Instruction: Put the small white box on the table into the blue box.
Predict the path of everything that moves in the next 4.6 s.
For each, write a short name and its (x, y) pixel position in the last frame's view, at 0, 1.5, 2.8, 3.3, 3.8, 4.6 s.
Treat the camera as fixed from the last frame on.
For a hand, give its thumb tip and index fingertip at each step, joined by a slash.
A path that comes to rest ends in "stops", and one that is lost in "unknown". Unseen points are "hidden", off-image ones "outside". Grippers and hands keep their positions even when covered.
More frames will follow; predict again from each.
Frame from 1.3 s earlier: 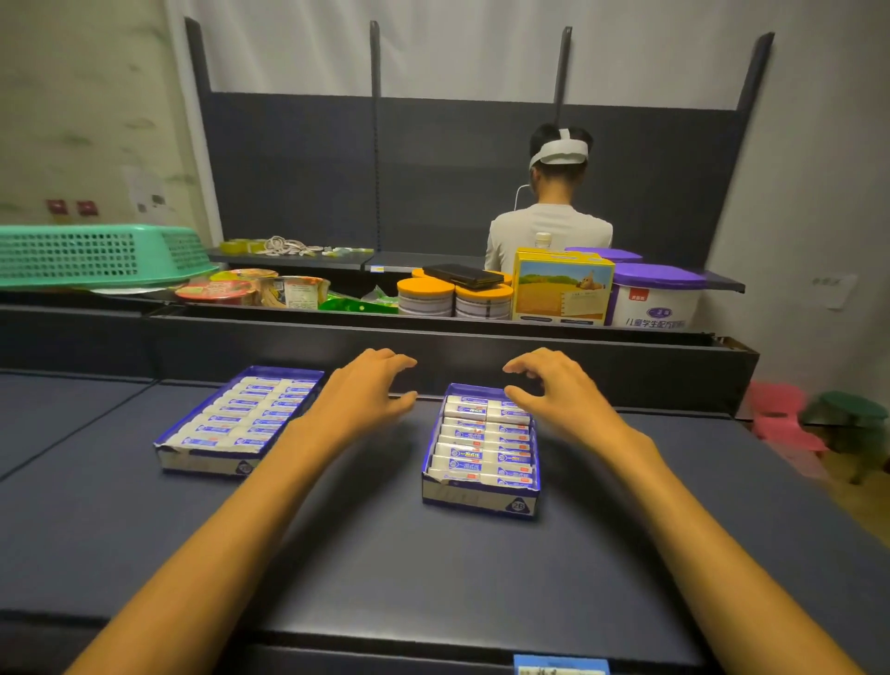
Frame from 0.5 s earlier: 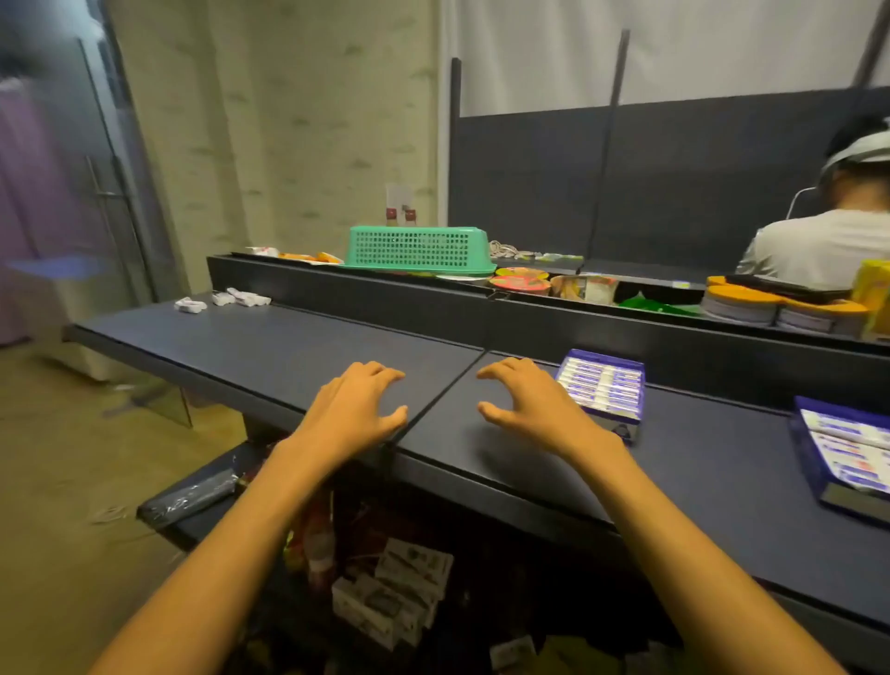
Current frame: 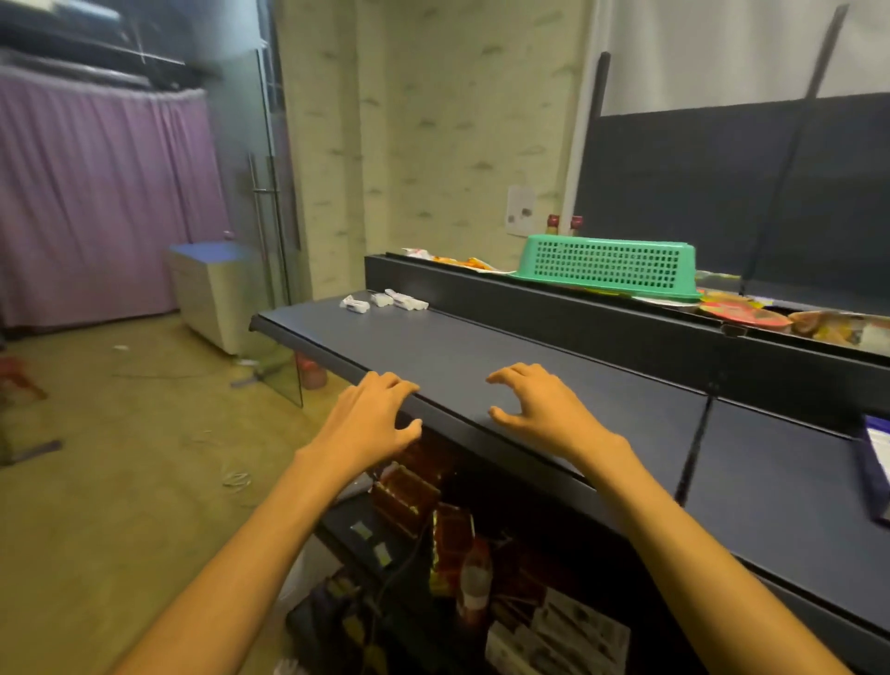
small white box with blue label: hidden (350, 299) (336, 289) (334, 284) (342, 283) (370, 299)
small white box with blue label: hidden (321, 282) (321, 282) (323, 282) (326, 266) (351, 293)
left hand: (425, 415)/(421, 377) (348, 303)/(362, 289) (334, 295)/(341, 285) (329, 288)/(337, 281) (338, 287)/(346, 280) (363, 302)/(375, 301)
right hand: (488, 406)/(487, 374) (375, 302)/(386, 290) (370, 303)/(378, 292) (350, 300)/(359, 293) (360, 290)/(365, 278) (400, 327)/(406, 318)

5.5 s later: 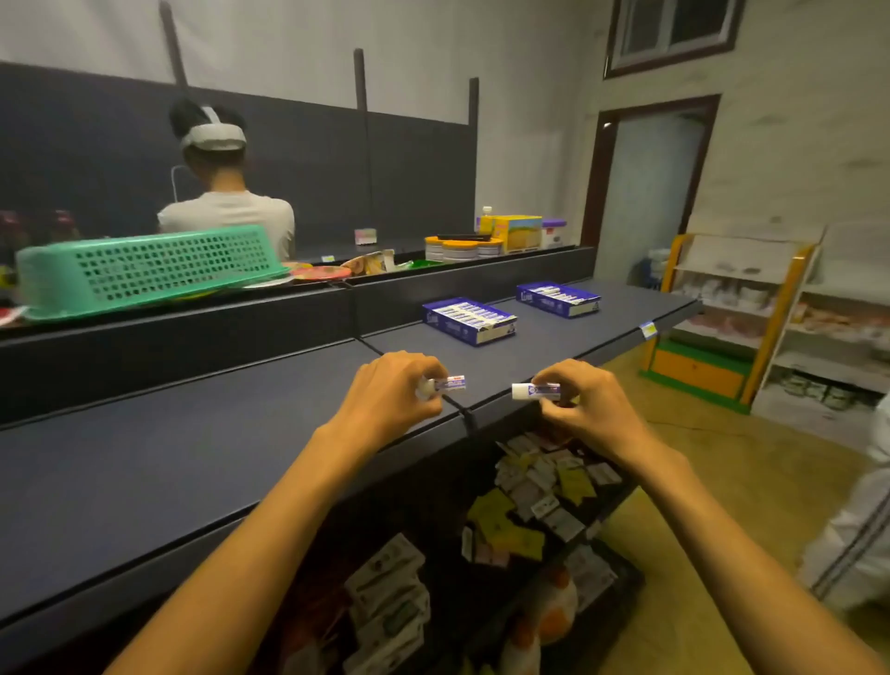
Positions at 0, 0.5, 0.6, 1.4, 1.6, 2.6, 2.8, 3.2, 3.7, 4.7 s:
small white box with blue label: (445, 384) (558, 324) (569, 317) (588, 289) (572, 282) (546, 287) (545, 287) (543, 289) (544, 287) hidden
small white box with blue label: (535, 391) (632, 324) (641, 312) (650, 274) (629, 268) (591, 260) (590, 260) (587, 267) (583, 269) hidden
left hand: (442, 396)/(446, 379) (557, 333)/(558, 321) (567, 325)/(569, 314) (590, 296)/(585, 286) (575, 289)/(567, 279) (549, 289)/(541, 285) (549, 290)/(540, 287) (546, 292)/(537, 289) (550, 285)/(538, 278) (540, 285)/(524, 272)
right hand: (541, 407)/(535, 388) (628, 340)/(621, 328) (637, 330)/(630, 318) (627, 293)/(621, 284) (604, 286)/(598, 278) (562, 281)/(557, 274) (561, 281)/(556, 275) (561, 285)/(553, 279) (558, 291)/(547, 286) (558, 283)/(545, 269)

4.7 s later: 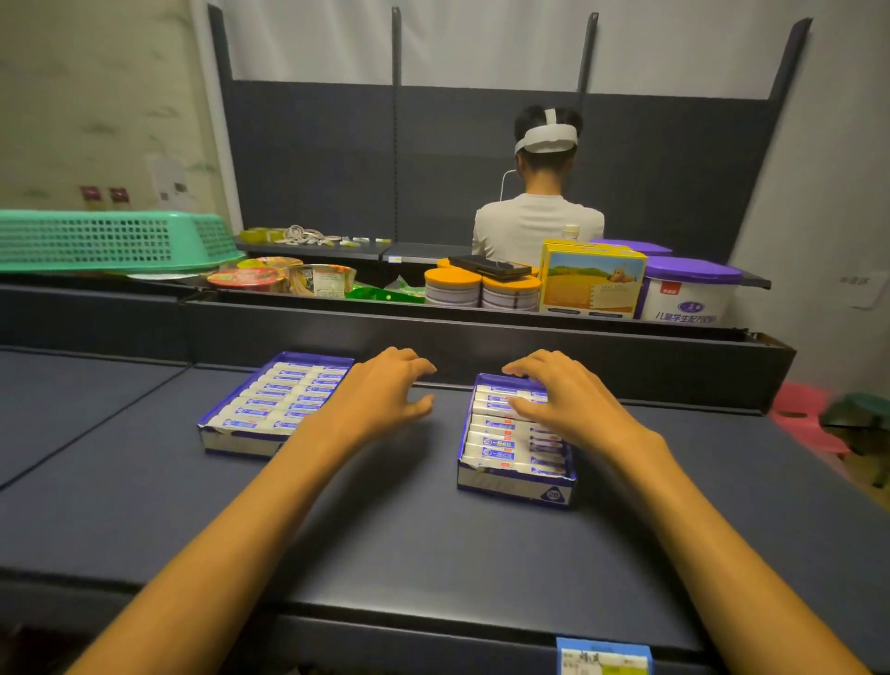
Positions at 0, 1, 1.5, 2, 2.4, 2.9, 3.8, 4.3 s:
left hand: (438, 393)/(438, 357) outside outside outside outside outside outside outside
right hand: (506, 402)/(502, 364) outside outside outside outside outside outside outside

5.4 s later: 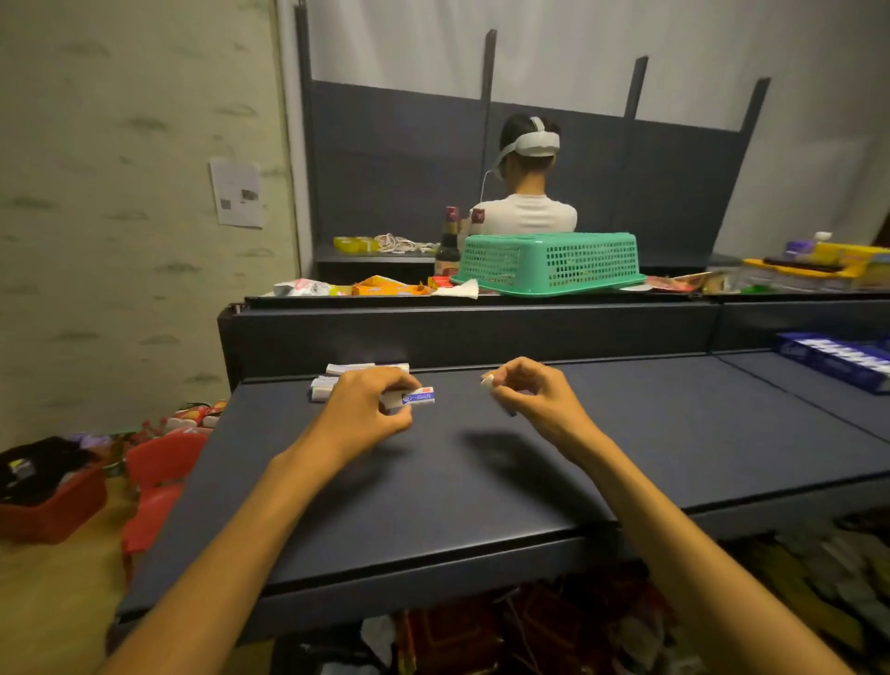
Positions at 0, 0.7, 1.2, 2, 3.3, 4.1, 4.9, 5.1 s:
small white box with blue label: (410, 398) (773, 431) outside outside outside outside stops
small white box with blue label: (494, 381) (887, 458) outside outside outside outside outside outside
left hand: (406, 407)/(417, 388) (768, 444)/(779, 425) outside outside outside outside stops
right hand: (491, 386)/(493, 384) (882, 474)/(869, 446) outside outside outside outside outside outside

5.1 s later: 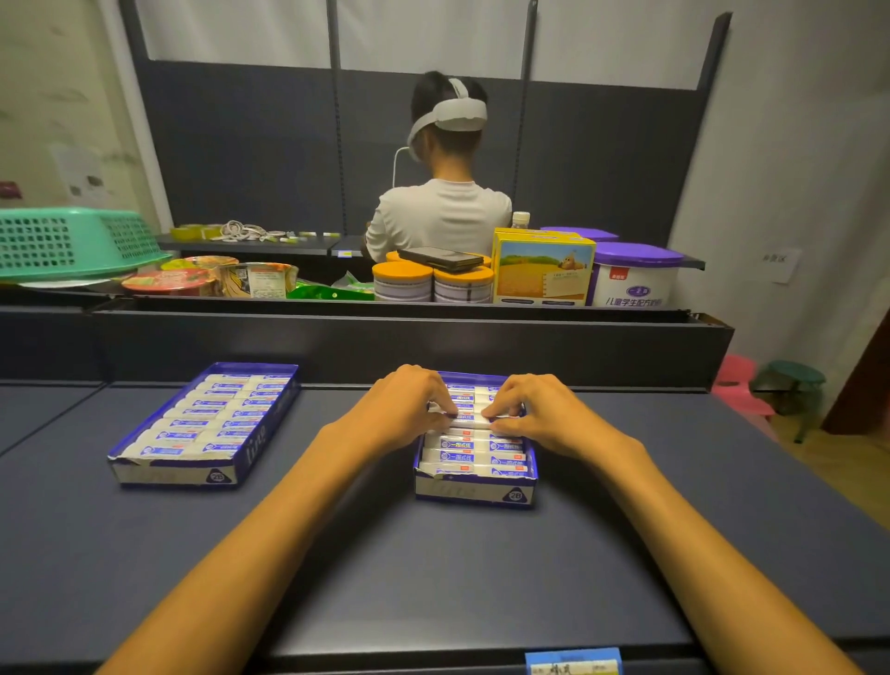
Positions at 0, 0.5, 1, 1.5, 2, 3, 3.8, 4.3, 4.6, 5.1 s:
left hand: (450, 418)/(459, 403) (407, 402)/(407, 372) (71, 495)/(75, 442) outside outside outside outside outside outside outside
right hand: (489, 426)/(480, 406) (475, 405)/(470, 375) (203, 464)/(198, 417) outside outside outside outside outside outside outside

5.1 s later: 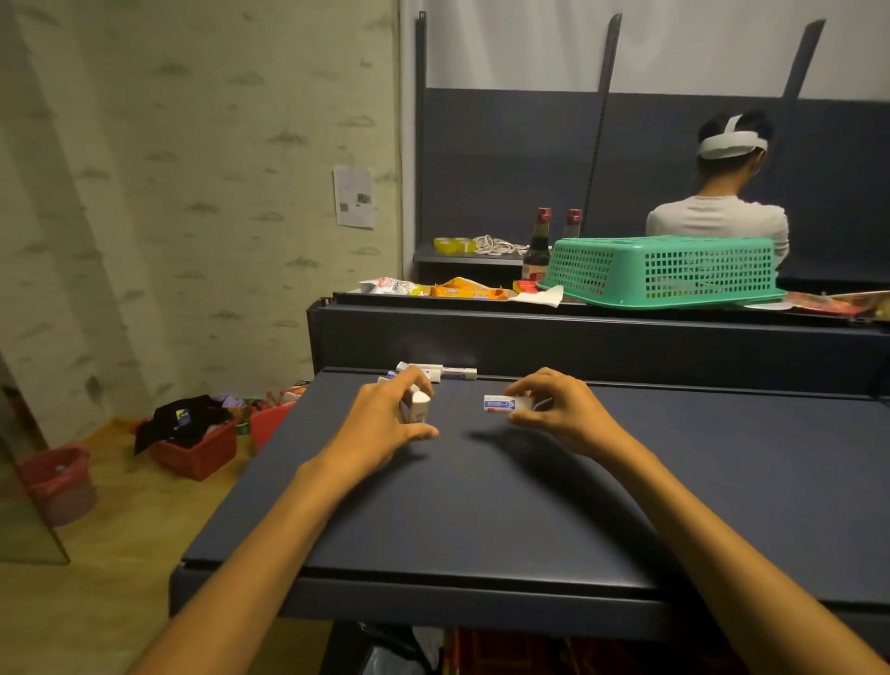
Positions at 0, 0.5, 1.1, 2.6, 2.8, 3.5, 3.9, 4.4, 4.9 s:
small white box with blue label: (417, 404) (427, 437) (617, 467) outside outside outside outside outside outside
small white box with blue label: (506, 404) (535, 430) (753, 483) outside outside outside outside outside outside
left hand: (440, 434)/(429, 402) (443, 449)/(438, 431) (630, 490)/(641, 472) outside outside outside outside outside outside
right hand: (508, 417)/(503, 395) (537, 433)/(528, 402) (764, 492)/(744, 470) outside outside outside outside outside outside

